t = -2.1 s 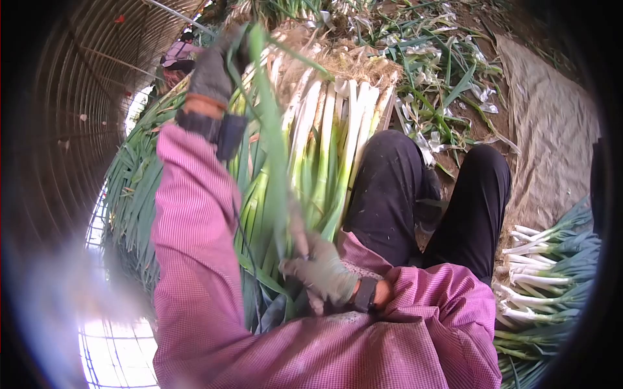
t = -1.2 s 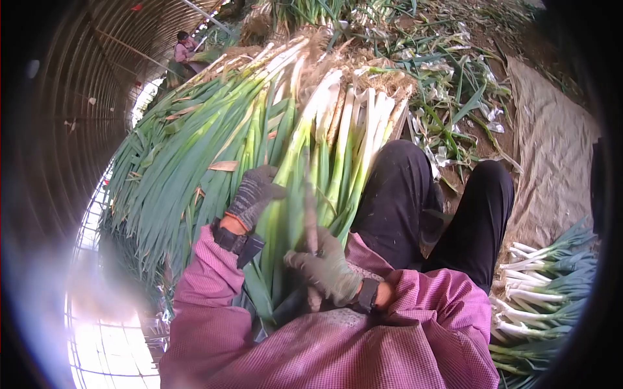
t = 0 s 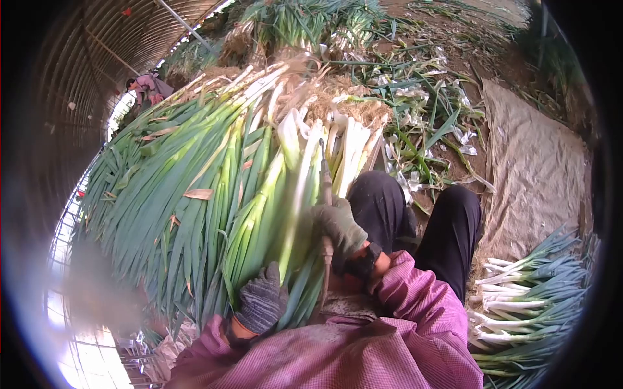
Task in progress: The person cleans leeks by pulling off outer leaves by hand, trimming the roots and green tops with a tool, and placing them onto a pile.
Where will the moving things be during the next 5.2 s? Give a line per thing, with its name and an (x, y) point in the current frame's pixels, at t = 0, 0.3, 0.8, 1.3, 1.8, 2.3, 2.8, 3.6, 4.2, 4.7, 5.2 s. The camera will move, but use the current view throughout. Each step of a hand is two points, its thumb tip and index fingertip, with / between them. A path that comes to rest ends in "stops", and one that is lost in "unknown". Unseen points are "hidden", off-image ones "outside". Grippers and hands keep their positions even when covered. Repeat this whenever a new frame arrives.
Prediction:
metal air nozzle tool with hose: (326, 199) (328, 188) (315, 202) (325, 211) (315, 217) (331, 189) (346, 180) (289, 263) (307, 234) (298, 233) (295, 241)
thick leek with green leaves: (293, 219) (292, 221) (271, 205) (281, 219) (286, 224) (283, 229) (304, 227) (313, 196) stops
leek with green leaves: hidden hidden hidden hidden hidden hidden hidden (289, 188) (288, 206) (267, 249) (265, 254)
left hand: (282, 289)/(271, 264) (283, 290)/(270, 263) (265, 274)/(253, 248) (271, 287)/(259, 263) (280, 288)/(266, 264) (275, 297)/(267, 276) (287, 299)/(280, 272) (273, 216)/(263, 199) (287, 237)/(284, 220) (265, 308)/(252, 294) (266, 311)/(256, 300)
right hand: (308, 209)/(313, 205) (312, 198)/(322, 170) (299, 224)/(304, 221) (299, 231)/(305, 224) (292, 234)/(302, 228) (314, 202)/(322, 183) (328, 198)/(331, 192) (271, 276)/(282, 269) (287, 252)/(294, 242) (282, 254)/(287, 244) (279, 264)/(284, 253)

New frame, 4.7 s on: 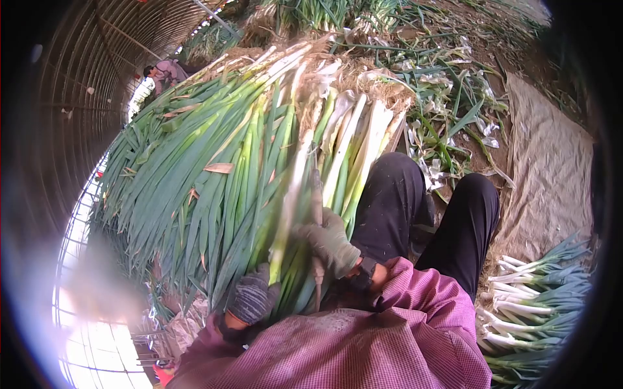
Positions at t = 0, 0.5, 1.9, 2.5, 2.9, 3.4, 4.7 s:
metal air nozzle tool with hose: (316, 209) (313, 217) (314, 218) (309, 220) (335, 189) (318, 211) (316, 206)
leek with green leaves: (284, 224) (282, 229) (299, 164) (295, 162) (284, 183) (302, 209) (298, 218)
left hand: (277, 284)/(266, 270) (278, 287)/(269, 276) (297, 186)/(286, 174) (298, 164)/(290, 154) (283, 198)/(277, 182) (295, 256)/(285, 236) (292, 284)/(278, 263)
right hand: (299, 229)/(305, 220) (295, 239)/(301, 229) (293, 239)/(307, 232) (290, 249)/(302, 242) (310, 214)/(320, 208) (296, 231)/(306, 222) (299, 222)/(308, 215)

